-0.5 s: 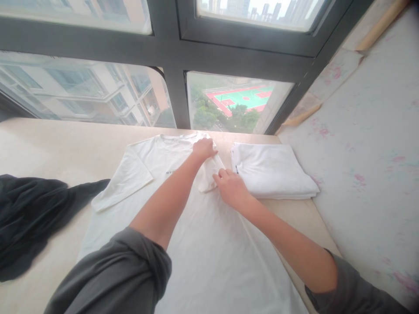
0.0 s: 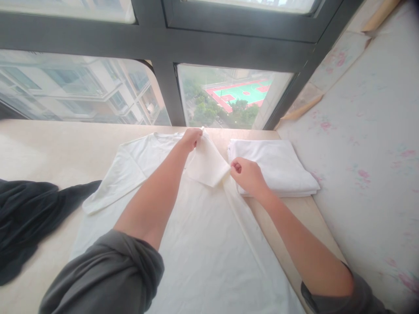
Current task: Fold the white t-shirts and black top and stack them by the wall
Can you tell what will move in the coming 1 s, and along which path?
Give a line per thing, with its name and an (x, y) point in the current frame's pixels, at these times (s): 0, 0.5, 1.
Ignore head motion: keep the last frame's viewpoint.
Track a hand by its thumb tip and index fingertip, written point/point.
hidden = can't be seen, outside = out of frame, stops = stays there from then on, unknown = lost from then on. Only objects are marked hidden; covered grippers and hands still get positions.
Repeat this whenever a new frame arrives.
white t-shirt with small chest print: (183, 216) (183, 214) (174, 225)
left hand: (205, 129)/(204, 132) (211, 136)/(211, 128) outside/(299, 303)
right hand: (234, 170)/(231, 170) (242, 168)/(240, 170) (237, 162)/(232, 159)

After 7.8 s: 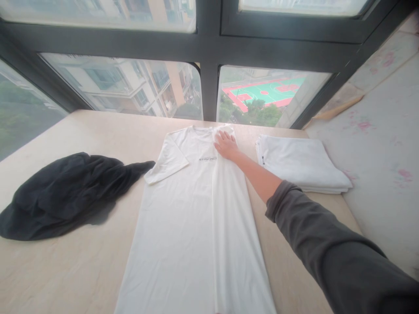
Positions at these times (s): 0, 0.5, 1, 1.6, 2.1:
white t-shirt with small chest print: (196, 209) (197, 208) (199, 215) (202, 222) (207, 222)
right hand: (215, 143)/(216, 136) (214, 135)/(216, 125) (228, 231)/(222, 208) outside outside/(254, 313)

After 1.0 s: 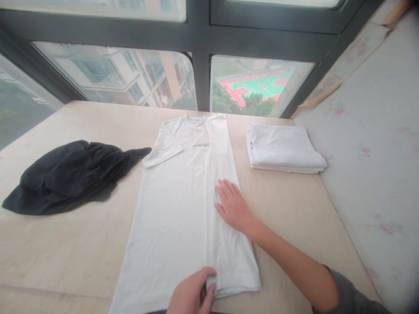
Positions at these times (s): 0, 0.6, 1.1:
white t-shirt with small chest print: (191, 192) (194, 198) (198, 198)
left hand: (211, 283)/(216, 279) (203, 277)/(205, 265) (187, 257)/(181, 233)
right hand: (216, 204)/(213, 187) (240, 302)/(222, 278) (250, 287)/(236, 264)

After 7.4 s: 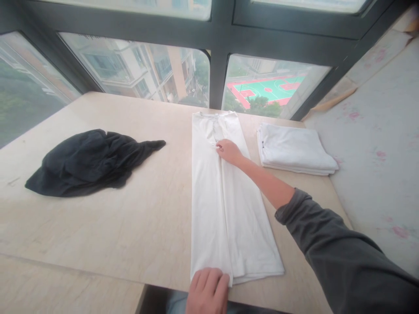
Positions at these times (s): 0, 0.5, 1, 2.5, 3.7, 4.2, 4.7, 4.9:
white t-shirt with small chest print: (226, 192) (226, 186) (228, 187) (232, 191) (232, 201) (236, 215) (248, 227) (234, 195)
left hand: (219, 283)/(228, 282) (220, 284)/(229, 275) (222, 280)/(229, 273) (233, 282)/(242, 277) (203, 304)/(221, 288) outside (192, 274)/(197, 266) (199, 183)/(198, 182)
right hand: (219, 149)/(216, 147) (250, 252)/(243, 244) (250, 273)/(237, 264) (294, 276)/(279, 276) (277, 300)/(265, 276) (302, 313)/(287, 313) (314, 256)/(304, 251) (267, 179)/(262, 174)

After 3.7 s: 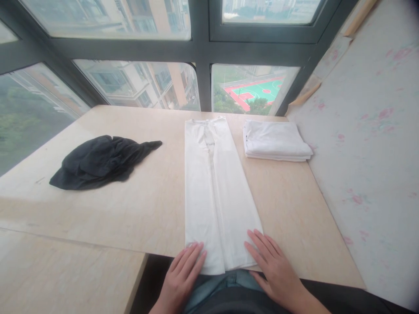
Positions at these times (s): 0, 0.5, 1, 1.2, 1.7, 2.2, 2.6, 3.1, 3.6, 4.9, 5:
white t-shirt with small chest print: (217, 188) (218, 196) (219, 197) (216, 180) (215, 176) (215, 173) (216, 175) (215, 174) (217, 185) stops
left hand: (192, 267)/(207, 255) (183, 277)/(194, 269) (175, 230)/(179, 226) (186, 171)/(187, 171) (185, 172)/(184, 168) (206, 180)/(206, 168) (213, 184)/(212, 169) (212, 184)/(212, 169) (213, 197)/(214, 180) stops
right hand: (256, 265)/(245, 245) (271, 268)/(258, 267) (270, 215)/(264, 213) (242, 165)/(240, 162) (241, 164)/(240, 160) (231, 172)/(224, 165) (226, 178)/(222, 168) (226, 178)/(221, 168) (228, 190)/(224, 179) (213, 141)/(212, 137) (215, 143)/(211, 140)

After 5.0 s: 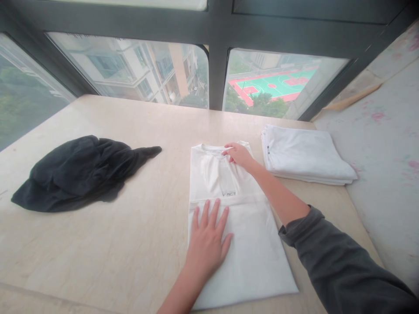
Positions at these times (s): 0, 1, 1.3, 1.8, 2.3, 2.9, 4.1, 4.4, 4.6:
white t-shirt with small chest print: (232, 214) (232, 214) (232, 215) (229, 214) (232, 218) (238, 238) (228, 203) (230, 210) (238, 225)
right hand: (229, 154)/(224, 148) (231, 157)/(225, 157) (234, 166)/(226, 159) (285, 296)/(275, 285) (296, 279)/(277, 276) (314, 304)/(300, 306) (234, 193)/(227, 182) (237, 202)/(233, 186) (245, 215)/(240, 198)

